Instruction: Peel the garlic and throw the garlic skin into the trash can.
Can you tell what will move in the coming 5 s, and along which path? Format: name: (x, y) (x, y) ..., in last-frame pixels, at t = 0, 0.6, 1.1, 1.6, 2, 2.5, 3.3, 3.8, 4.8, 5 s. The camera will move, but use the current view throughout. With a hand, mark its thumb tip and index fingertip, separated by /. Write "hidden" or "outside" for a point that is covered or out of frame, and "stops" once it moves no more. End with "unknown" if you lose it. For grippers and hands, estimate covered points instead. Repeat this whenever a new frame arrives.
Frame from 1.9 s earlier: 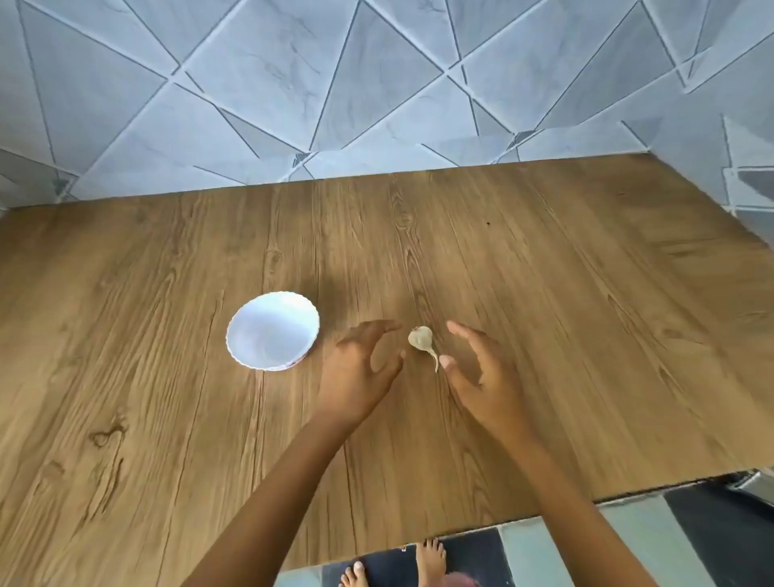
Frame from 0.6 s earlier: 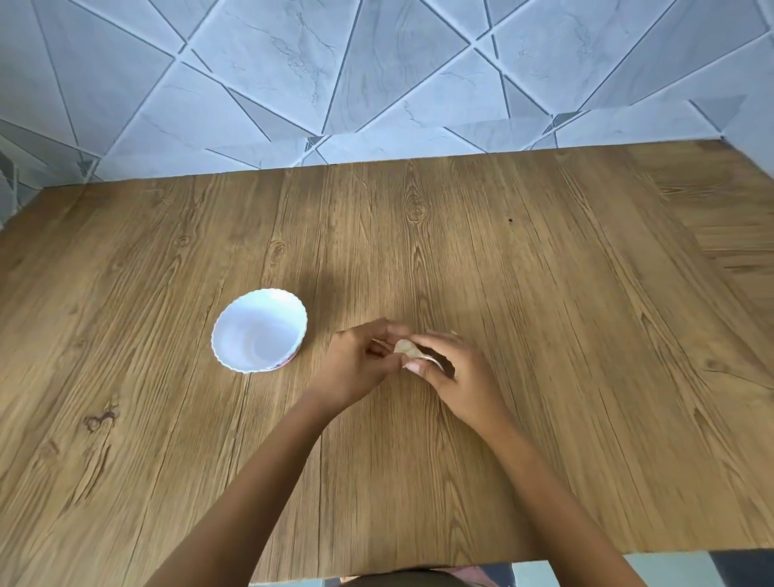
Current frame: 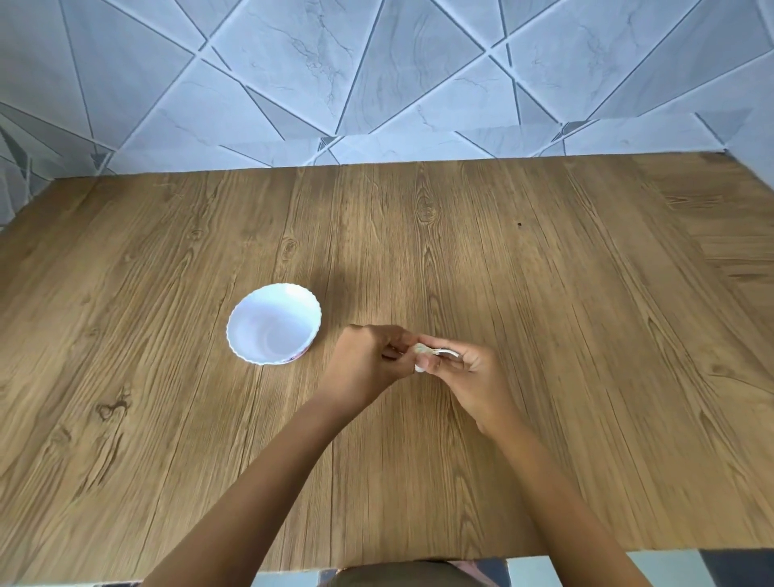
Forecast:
white garlic bulb: (422, 356) (420, 351) (425, 337) (426, 349) (427, 342) (427, 333) stops
plump garlic clove: hidden hidden (388, 345) (383, 354) (360, 372) (312, 433) (331, 468) (311, 451) (316, 453) (321, 448)
left hand: (416, 352)/(417, 341) (409, 346)/(411, 343) (380, 342)/(389, 338) (378, 355)/(387, 351) (349, 376)/(354, 371) (314, 437)/(313, 431) (331, 453)/(334, 456) (312, 456)/(315, 448) (314, 452)/(313, 451) (316, 450)/(316, 448)
right hand: (419, 361)/(417, 335) (421, 350)/(420, 333) (412, 340)/(418, 328) (386, 353)/(385, 343) (391, 347)/(394, 351) (363, 409)/(365, 386) (355, 446)/(377, 395) (346, 451)/(348, 414) (318, 450)/(313, 459) (322, 449)/(319, 458)

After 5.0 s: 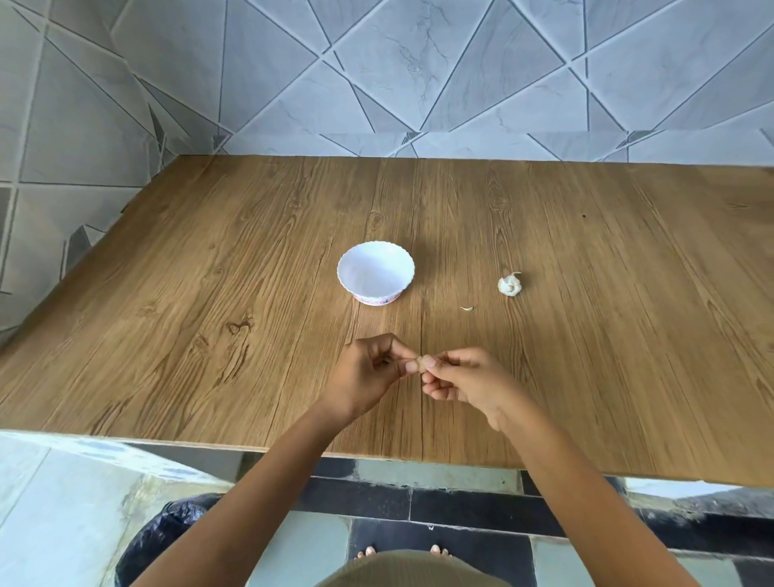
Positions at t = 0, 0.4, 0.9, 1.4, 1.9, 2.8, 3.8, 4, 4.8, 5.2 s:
plump garlic clove: (420, 363) (416, 359) (404, 367) (410, 369) (409, 371) (412, 368) stops
left hand: (416, 364)/(416, 362) (411, 364)/(415, 359) (400, 374)/(402, 365) (403, 368)/(408, 360) (404, 368)/(403, 360) (396, 362)/(402, 364) (403, 360)/(406, 365) (403, 362)/(410, 365) (403, 364)/(406, 368) (401, 356)/(397, 360)
right hand: (420, 364)/(418, 371) (422, 356)/(418, 366) (408, 378)/(428, 378) (413, 372)/(409, 362) (412, 373)/(408, 371) (414, 374)/(412, 361) (423, 365)/(420, 368) (423, 370)/(419, 370) (418, 369)/(413, 362) (417, 366)/(417, 357)

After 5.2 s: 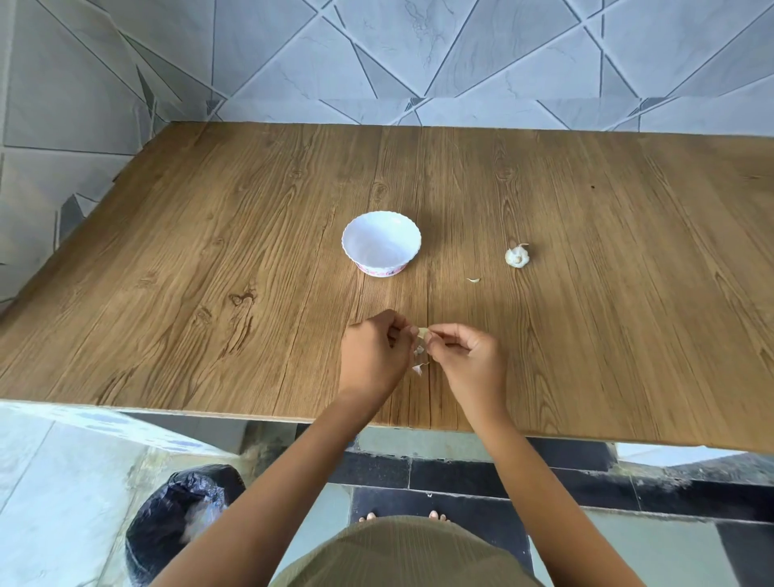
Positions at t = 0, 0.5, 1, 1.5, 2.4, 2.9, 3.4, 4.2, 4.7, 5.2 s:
plump garlic clove: (423, 333) (429, 328) (430, 338) (423, 337) (419, 330) (416, 326) (382, 323) (347, 315) (327, 311) (327, 311)
papery garlic skins: (417, 361) (417, 361) (417, 361) (417, 361) (417, 361) (417, 361) (417, 361) (417, 361) (431, 349) (402, 379)
left hand: (409, 326)/(405, 330) (414, 334)/(405, 334) (424, 342)/(413, 325) (420, 341)/(417, 322) (411, 333)/(418, 323) (408, 325)/(413, 322) (373, 321)/(379, 315) (372, 312)/(381, 304) (399, 333)/(433, 328) (342, 342)/(371, 331)
right hand: (426, 336)/(425, 328) (432, 336)/(436, 324) (436, 339)/(435, 334) (431, 339)/(424, 330) (422, 337)/(420, 323) (431, 326)/(431, 332) (427, 338)/(426, 325) (429, 357)/(440, 329) (440, 358)/(452, 332) (394, 365)/(395, 331)

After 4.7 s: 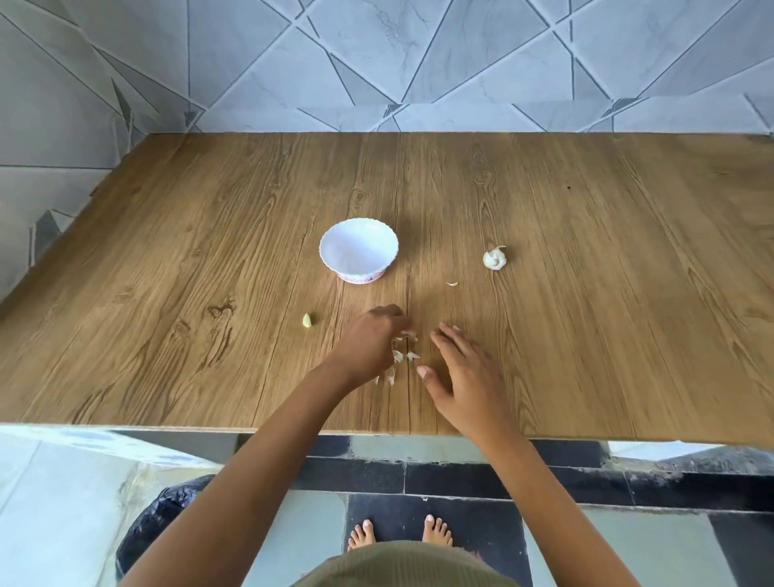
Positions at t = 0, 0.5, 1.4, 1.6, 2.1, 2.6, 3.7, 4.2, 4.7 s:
papery garlic skins: (399, 356) (372, 381) (305, 382) (288, 382) hidden hidden (281, 375) (276, 372) hidden
left hand: (378, 339)/(413, 333) (321, 350)/(350, 338) (332, 346)/(348, 339) (322, 337)/(347, 334) (323, 338)/(355, 325) (339, 335)/(364, 322) (307, 335)/(336, 325) stops
right hand: (419, 363)/(432, 336) (373, 372)/(375, 337) (386, 362)/(370, 361) (333, 360)/(318, 352) (329, 360)/(317, 358) (328, 347)/(317, 333) (372, 356)/(365, 363) (326, 352)/(318, 358) (317, 356)/(303, 355)

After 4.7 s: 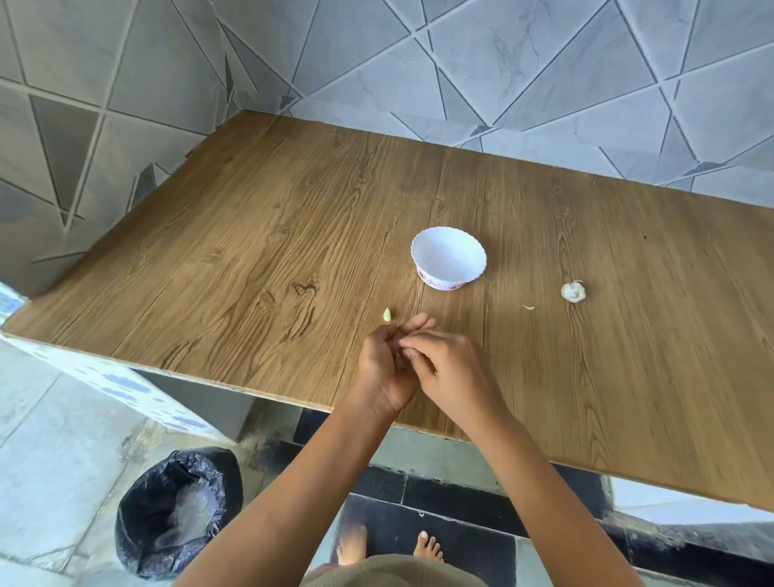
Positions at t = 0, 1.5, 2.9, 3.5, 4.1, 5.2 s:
papery garlic skins: hidden (376, 387) (143, 525) hidden hidden hidden
left hand: (395, 327)/(429, 323) (377, 353)/(399, 339) (141, 513)/(147, 503) (144, 515)/(163, 504) (133, 510)/(157, 501) (84, 507)/(82, 448)
right hand: (409, 350)/(395, 347) (462, 367)/(462, 337) (149, 494)/(152, 481) (150, 493)/(155, 481) (158, 512)/(168, 504) (150, 484)/(190, 416)

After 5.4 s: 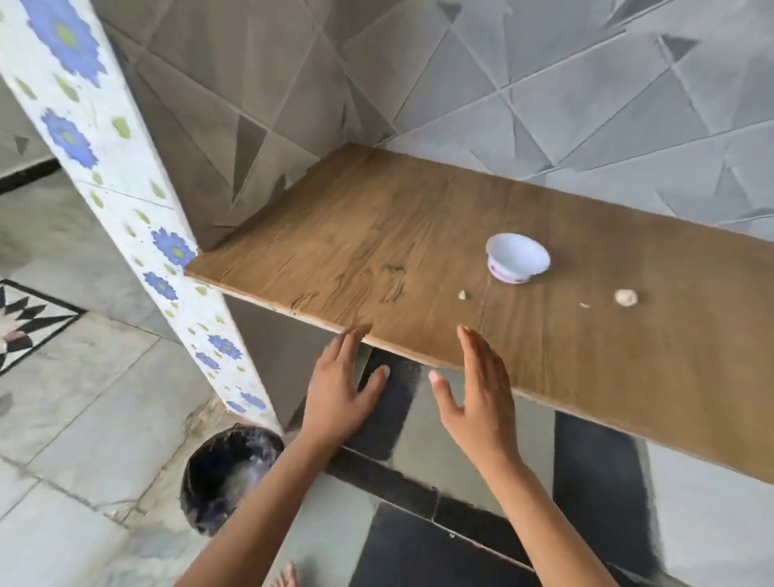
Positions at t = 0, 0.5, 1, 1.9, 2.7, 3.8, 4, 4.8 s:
plump garlic clove: (462, 294) (462, 294) (470, 270) (510, 273) stops
thin garlic sliver: (584, 305) (584, 305) (584, 305) hidden hidden (544, 333) (549, 328) (549, 338)
left hand: (388, 363)/(372, 325) (487, 301)/(483, 285) (473, 271)/(477, 269) (587, 298)/(589, 303) (547, 322)/(541, 326) (545, 327)/(546, 331) (551, 324)/(551, 329) (544, 332)/(543, 336)
right hand: (434, 368)/(459, 329) (558, 338)/(570, 321) (551, 326)/(566, 307) (617, 319)/(628, 314) (573, 339)/(576, 331) (546, 331)/(542, 332) (549, 329)/(547, 330) (551, 339)/(551, 345)

